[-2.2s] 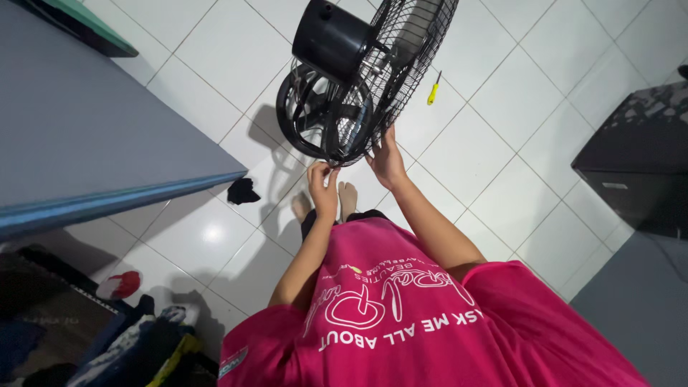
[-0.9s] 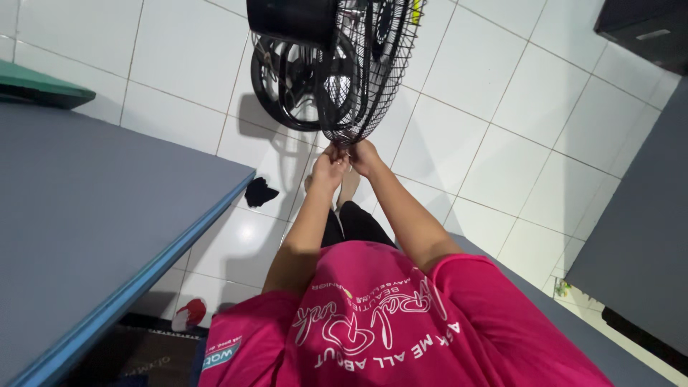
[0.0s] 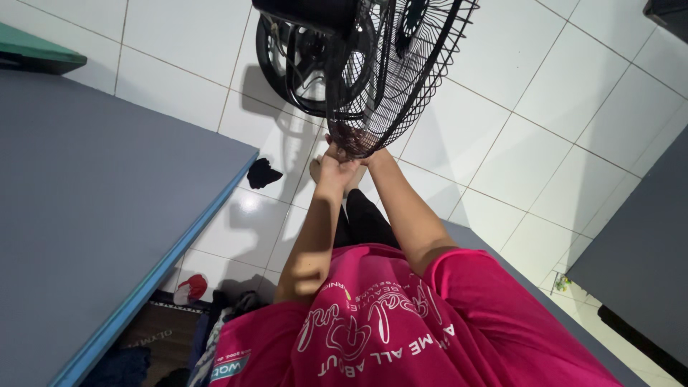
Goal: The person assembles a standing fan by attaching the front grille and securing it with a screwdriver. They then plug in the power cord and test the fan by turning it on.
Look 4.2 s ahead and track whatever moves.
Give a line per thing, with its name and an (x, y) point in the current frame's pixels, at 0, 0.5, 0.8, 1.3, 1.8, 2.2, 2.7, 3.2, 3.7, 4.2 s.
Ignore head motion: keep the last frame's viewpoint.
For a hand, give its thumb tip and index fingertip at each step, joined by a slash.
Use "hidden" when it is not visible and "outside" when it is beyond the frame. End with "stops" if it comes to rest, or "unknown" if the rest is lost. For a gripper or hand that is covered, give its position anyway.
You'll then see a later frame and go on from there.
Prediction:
black standing fan: (360, 54) (360, 47) (360, 47) (360, 44) (357, 38) (352, 34) (351, 36) (345, 56) (335, 73) (341, 57)
left hand: (335, 136)/(342, 130) (328, 132)/(344, 128) (342, 124)/(348, 122) (340, 127)/(344, 127) (338, 139)/(328, 126) (344, 137)/(333, 121) (329, 115)/(334, 108) (338, 115)/(333, 100) (345, 106)/(345, 89) (350, 107)/(344, 88)
right hand: (347, 120)/(336, 122) (351, 110)/(338, 111) (350, 109)/(337, 109) (346, 114)/(334, 113) (342, 123)/(333, 117) (346, 129)/(347, 117) (350, 121)/(347, 113) (343, 114)/(344, 109) (347, 107)/(349, 103) (355, 106)/(352, 97)

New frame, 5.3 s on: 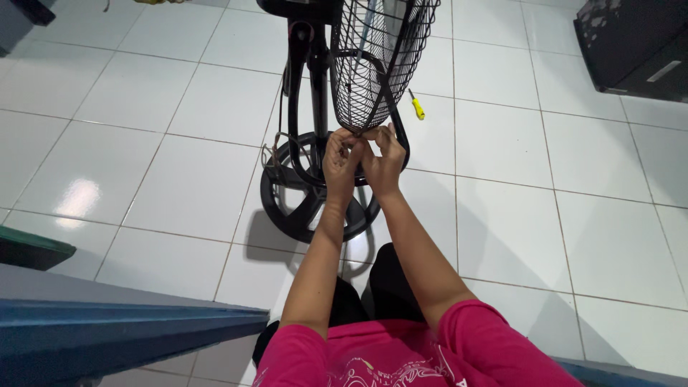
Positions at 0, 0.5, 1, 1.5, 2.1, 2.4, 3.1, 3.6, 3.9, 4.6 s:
black standing fan: (339, 81) (342, 72) (343, 61) (340, 49) (346, 11) (350, 3) outside outside outside outside
left hand: (362, 143)/(357, 134) (358, 147)/(351, 129) (351, 141)/(354, 138) (358, 145)/(359, 130) (371, 151)/(357, 145) (377, 149)/(365, 143) (403, 115)/(387, 117) (431, 5)/(419, 9) (418, 52)/(417, 54) (424, 18)/(418, 33)
right hand: (362, 137)/(365, 136) (359, 143)/(365, 134) (356, 142)/(363, 140) (363, 142)/(371, 136) (378, 159)/(374, 148) (384, 156)/(383, 147) (425, 95)/(424, 87) outside outside outside

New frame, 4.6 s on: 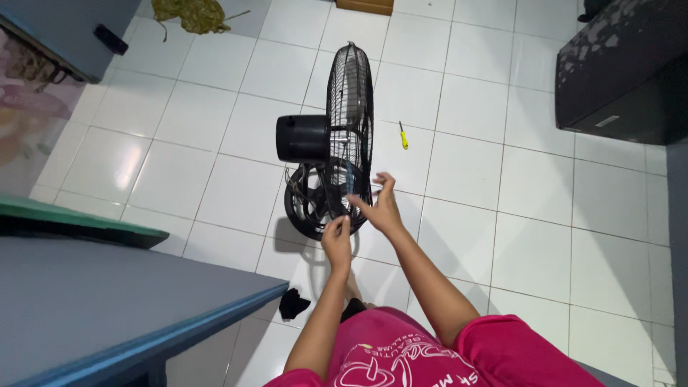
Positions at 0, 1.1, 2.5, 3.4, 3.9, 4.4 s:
black standing fan: (331, 147) (335, 126) (342, 121) (354, 107) (361, 88) (339, 140)
left hand: (346, 217)/(346, 217) (372, 127)/(337, 102) (378, 114)/(343, 93) (381, 70)/(349, 56) (386, 46)/(358, 39) (358, 217)/(341, 212)
right hand: (350, 199)/(382, 175) (360, 92)/(357, 72) (349, 56)/(348, 37) (348, 39)/(340, 46) (349, 31)/(333, 36) (348, 43)/(335, 64)

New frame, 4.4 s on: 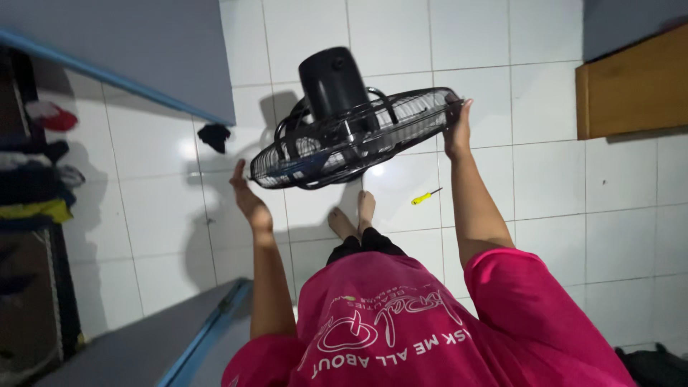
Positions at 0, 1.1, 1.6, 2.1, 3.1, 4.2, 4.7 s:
black standing fan: (346, 129) (351, 133) (345, 130) (296, 119) stops
left hand: (232, 181)/(244, 159) (242, 178)/(258, 161) (270, 177)/(266, 165) (290, 192)/(300, 176) (419, 180)/(424, 179) (441, 196)/(443, 199) (432, 195)/(433, 197)
right hand: (473, 99)/(448, 92) (452, 105)/(427, 104) (444, 109)/(425, 108) (462, 124)/(442, 123) (504, 197)/(489, 193) (448, 204)/(448, 203) (432, 201)/(438, 204)

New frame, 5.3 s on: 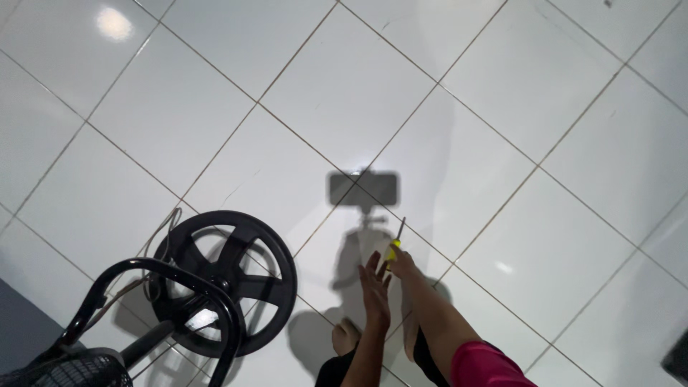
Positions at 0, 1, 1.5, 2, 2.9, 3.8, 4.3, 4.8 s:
black standing fan: (167, 322) (167, 322) (167, 322) (167, 322) (167, 322) (167, 322) (186, 309) (228, 307)
yellow-handled screwdriver: (394, 246) (394, 277) (379, 322) (384, 382) outside hidden hidden hidden
left hand: (360, 268)/(376, 253) (367, 301)/(368, 287) (378, 336)/(373, 318) outside/(373, 377) outside unknown
right hand: (383, 257)/(389, 237) (389, 289)/(393, 275) (382, 337)/(386, 325) outside outside unknown

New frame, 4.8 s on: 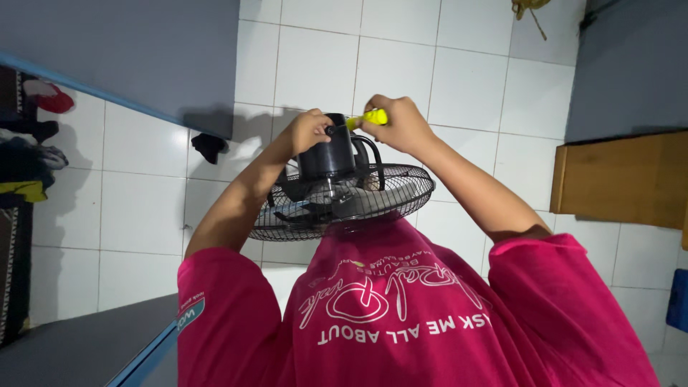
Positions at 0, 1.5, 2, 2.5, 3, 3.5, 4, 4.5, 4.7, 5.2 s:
yellow-handled screwdriver: (363, 120) hidden hidden hidden hidden hidden (327, 128) hidden hidden hidden
left hand: (329, 142)/(334, 128) (326, 131)/(333, 122) (330, 128)/(330, 124) (327, 130)/(333, 123) (324, 128)/(330, 124) (330, 133)/(329, 123) (325, 131)/(328, 122) (325, 127)/(324, 121) (322, 119)/(325, 115) (325, 133)/(326, 122)
right hand: (359, 124)/(367, 115) (321, 125)/(330, 115) (335, 132)/(317, 124) (329, 125)/(324, 112) (313, 120)/(333, 107) (325, 131)/(317, 119) (327, 146)/(316, 119) (319, 131)/(305, 120) (321, 133)/(303, 131) (326, 122)/(327, 112)

